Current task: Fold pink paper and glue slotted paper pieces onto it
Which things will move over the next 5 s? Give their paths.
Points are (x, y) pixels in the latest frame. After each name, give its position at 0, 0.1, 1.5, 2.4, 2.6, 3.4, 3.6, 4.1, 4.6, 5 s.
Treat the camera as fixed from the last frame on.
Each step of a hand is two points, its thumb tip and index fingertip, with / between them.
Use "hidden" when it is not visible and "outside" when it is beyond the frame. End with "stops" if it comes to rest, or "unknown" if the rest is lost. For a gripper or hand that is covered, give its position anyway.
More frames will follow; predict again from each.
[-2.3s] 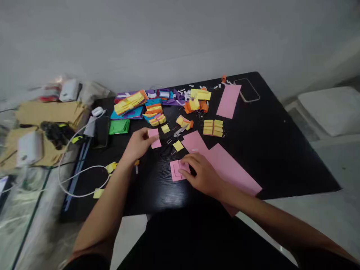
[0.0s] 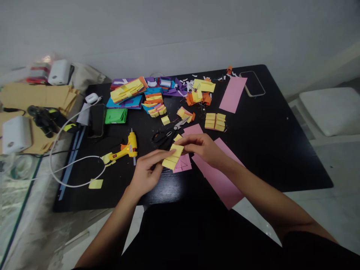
small pink paper square: (183, 164) (183, 164) (184, 159) (184, 157) (184, 158) (183, 159) (183, 159) (182, 159) (184, 156) (182, 161)
left hand: (165, 160)/(176, 154) (165, 162)/(176, 158) (172, 157)/(169, 161) (170, 158)/(168, 161) (170, 158)/(168, 161) (170, 159)/(168, 161) (170, 158)/(168, 161) (170, 157)/(169, 157) (170, 157)/(169, 159) (173, 158)/(169, 156)
right hand: (181, 148)/(174, 145) (181, 150)/(175, 147) (184, 167)/(175, 162) (184, 167)/(178, 158) (183, 167)/(178, 157) (183, 167)/(178, 157) (183, 168)/(178, 157) (182, 167)/(177, 157) (184, 159)/(178, 156) (184, 157)/(182, 157)

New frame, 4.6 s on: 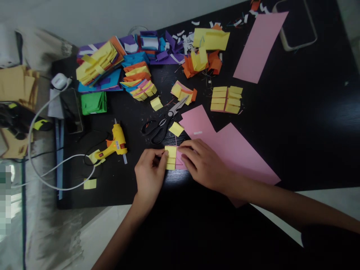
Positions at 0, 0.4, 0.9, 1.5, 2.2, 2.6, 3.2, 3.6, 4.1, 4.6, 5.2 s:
small pink paper square: (179, 159) (180, 161) (178, 167) (171, 184) (170, 178) (170, 174) (172, 173) (159, 163) (158, 164) (163, 160) (174, 155)
yellow slotted paper piece with pink back: (170, 157) (171, 157) (168, 164) (170, 177) (167, 169) (169, 164) (171, 161) (155, 148) (153, 149) (159, 146) (168, 142)
left hand: (166, 153)/(165, 154) (169, 154)/(165, 150) (170, 162)/(169, 159) (165, 176)/(167, 174) (165, 168)/(164, 165) (162, 165)/(160, 162) (163, 161)/(163, 161) (144, 149)/(147, 149) (141, 146)/(147, 148) (146, 145)/(151, 146) (159, 151)/(166, 154)
right hand: (183, 156)/(176, 151) (183, 151)/(180, 152) (174, 171)/(171, 161) (171, 176)/(167, 169) (173, 171)/(180, 165) (177, 165)/(184, 156) (175, 163)/(182, 152) (228, 99)/(224, 101) (168, 163)/(178, 175) (225, 115)/(229, 103) (176, 141)/(176, 140)

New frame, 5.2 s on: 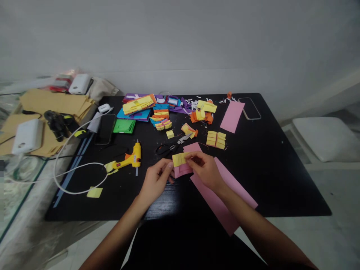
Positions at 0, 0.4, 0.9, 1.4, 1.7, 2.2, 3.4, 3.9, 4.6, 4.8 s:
small pink paper square: (182, 169) (177, 170) (184, 164) (185, 160) (186, 160) (185, 161) (185, 163) (187, 168) (181, 177) (182, 178)
yellow slotted paper piece with pink back: (179, 159) (183, 161) (189, 158) (191, 153) (191, 153) (191, 154) (191, 156) (186, 158) (181, 169) (181, 170)
yellow hot glue gun: (134, 157) (134, 157) (134, 157) (137, 154) (146, 165) (157, 174) (155, 171) (146, 157) (141, 157) (141, 157)
left hand: (175, 163)/(176, 168) (179, 166)/(176, 167) (148, 163)/(151, 156) (133, 162)/(131, 154) (145, 172)/(145, 164) (157, 179)/(155, 183) (156, 174)/(149, 181) (143, 165)/(141, 157) (176, 171)/(175, 168) (175, 171)/(175, 170)
right hand: (185, 159)/(184, 159) (177, 170)/(182, 162) (185, 161)/(187, 157) (184, 156)/(188, 153) (184, 156)/(188, 154) (184, 159)/(188, 155) (183, 161)/(188, 157) (185, 162)/(188, 158) (182, 173)/(193, 163) (184, 174)/(187, 167)

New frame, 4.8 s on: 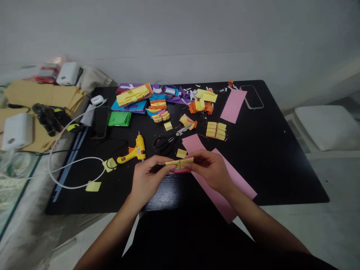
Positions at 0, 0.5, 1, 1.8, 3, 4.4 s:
small pink paper square: (181, 170) (181, 172) (177, 174) (176, 175) (172, 172) (170, 172)
yellow slotted paper piece with pink back: (179, 163) (181, 170) (176, 165) stops
yellow hot glue gun: (137, 150) (137, 150) (137, 150) (137, 150) (148, 174) (145, 176)
left hand: (173, 164)/(173, 163) (175, 169)/(177, 168) (170, 163)/(170, 160) (173, 178)/(176, 165) (150, 177)/(148, 181) (149, 178)/(142, 186)
right hand: (182, 166)/(185, 160) (183, 170)/(183, 167) (183, 165)/(180, 161) (182, 175)/(176, 169) (177, 176)/(167, 168) (175, 177)/(168, 167)

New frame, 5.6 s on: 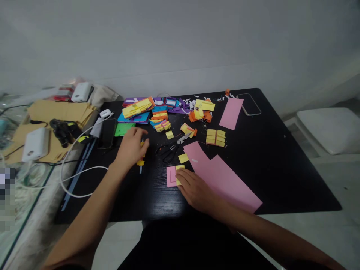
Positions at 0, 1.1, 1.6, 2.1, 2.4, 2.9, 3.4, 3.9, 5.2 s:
yellow slotted paper piece with pink back: (163, 126) (168, 173) (169, 174) (170, 174) (170, 175) (171, 175) (173, 173) stops
left hand: (147, 140)/(147, 135) (168, 166)/(163, 172) (169, 169)/(165, 175) (169, 169)/(165, 174) (168, 170)/(165, 174) (168, 171)/(166, 174) (170, 181)/(174, 172) (171, 185)/(177, 171) (172, 184)/(177, 172)

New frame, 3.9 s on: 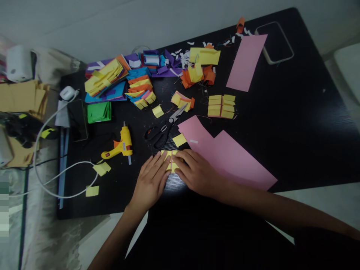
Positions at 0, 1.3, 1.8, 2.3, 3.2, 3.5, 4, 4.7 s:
small pink paper square: (172, 162) hidden hidden (172, 162) (167, 181) (169, 181) (170, 173) (176, 158)
yellow slotted paper piece with pink back: (175, 162) (174, 162) (175, 162) (176, 163) (173, 184) (175, 185) (178, 171) (185, 154)
yellow slotted paper piece with pink back: (166, 159) (166, 159) (167, 160) (166, 162) (159, 183) (161, 182) (163, 181) hidden
left hand: (167, 172)/(172, 157) (168, 171)/(172, 158) (168, 170)/(170, 159) (168, 171)/(169, 158) (165, 173)/(164, 174) (166, 172)/(166, 174) (168, 172)/(164, 174) (171, 172)/(174, 169)
right hand: (175, 169)/(171, 159) (179, 171)/(170, 160) (179, 171)/(170, 159) (177, 162)/(172, 150) (166, 181)/(168, 177) (169, 178)/(172, 177) (172, 179)/(173, 173) (176, 163)/(178, 146)

